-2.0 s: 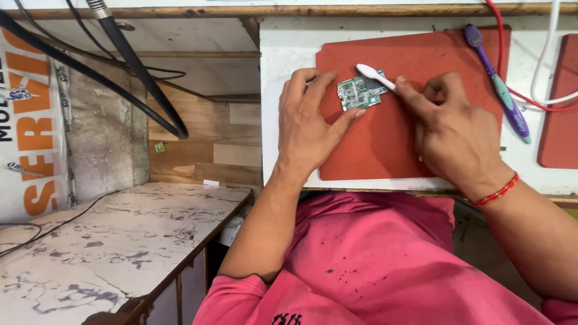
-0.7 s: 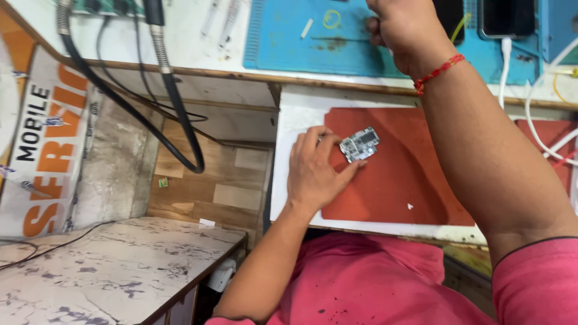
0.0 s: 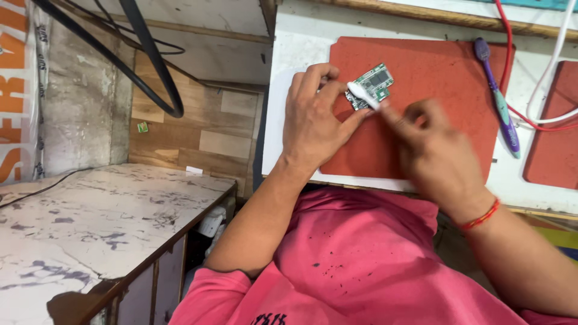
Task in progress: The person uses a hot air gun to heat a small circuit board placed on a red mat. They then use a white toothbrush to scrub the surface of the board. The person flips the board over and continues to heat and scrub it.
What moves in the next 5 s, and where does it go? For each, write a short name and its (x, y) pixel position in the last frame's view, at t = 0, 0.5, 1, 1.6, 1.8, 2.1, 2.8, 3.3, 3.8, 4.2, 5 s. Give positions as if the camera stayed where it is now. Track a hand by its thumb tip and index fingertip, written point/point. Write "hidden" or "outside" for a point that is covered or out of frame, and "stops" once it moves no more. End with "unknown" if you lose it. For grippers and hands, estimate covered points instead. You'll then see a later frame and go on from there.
white toothbrush: (380, 107) (402, 89) (385, 113) (395, 99) (407, 93) (390, 109) (398, 111) (381, 107) (378, 104) (388, 117) (393, 98)
right hand: (416, 126)/(391, 97) (416, 125)/(396, 97) (416, 127)/(398, 103) (426, 128)/(396, 98) (429, 128)/(401, 99) (425, 123)/(402, 100) (425, 138)/(402, 106) (408, 129)/(392, 102) (410, 128)/(389, 101) (408, 132)/(388, 108) (419, 127)/(394, 99)

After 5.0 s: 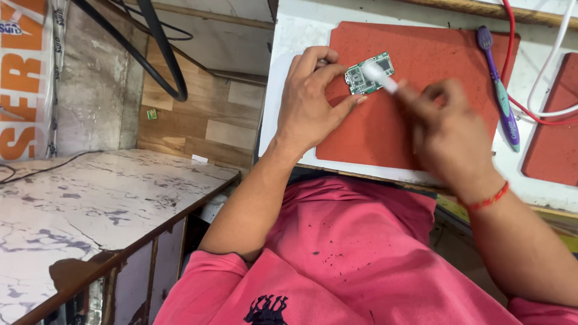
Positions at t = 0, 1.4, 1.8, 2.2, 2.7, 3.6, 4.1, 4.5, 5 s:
white toothbrush: (395, 88) (390, 89) (382, 96) (408, 73) (394, 82) (398, 88) (407, 69) (402, 78) (397, 83)
right hand: (419, 120)/(395, 90) (421, 120)/(395, 85) (418, 119)/(392, 86) (419, 114)/(402, 82) (410, 121)/(400, 88) (417, 120)/(398, 89) (417, 105)/(402, 83) (415, 109)/(397, 85) (415, 116)/(398, 87)

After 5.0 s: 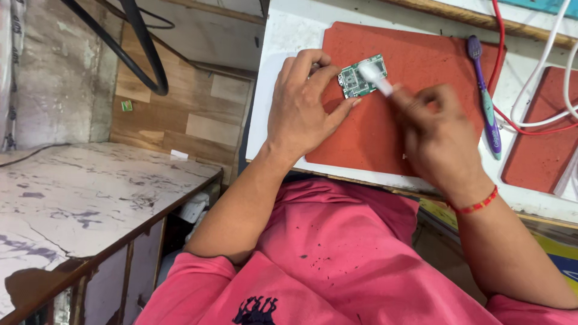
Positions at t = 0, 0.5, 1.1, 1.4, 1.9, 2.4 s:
white toothbrush: (388, 90) outside outside hidden hidden hidden
purple and teal toothbrush: (485, 97) (485, 97) (485, 97) (485, 97) (516, 98) (389, 108)
small green circuit board: (362, 77) (365, 80) (363, 81) (364, 62) (372, 75) (373, 77)
right hand: (405, 123)/(390, 95) outside outside (480, 51)/(493, 41) (502, 119)/(511, 107) (411, 130)/(391, 89)

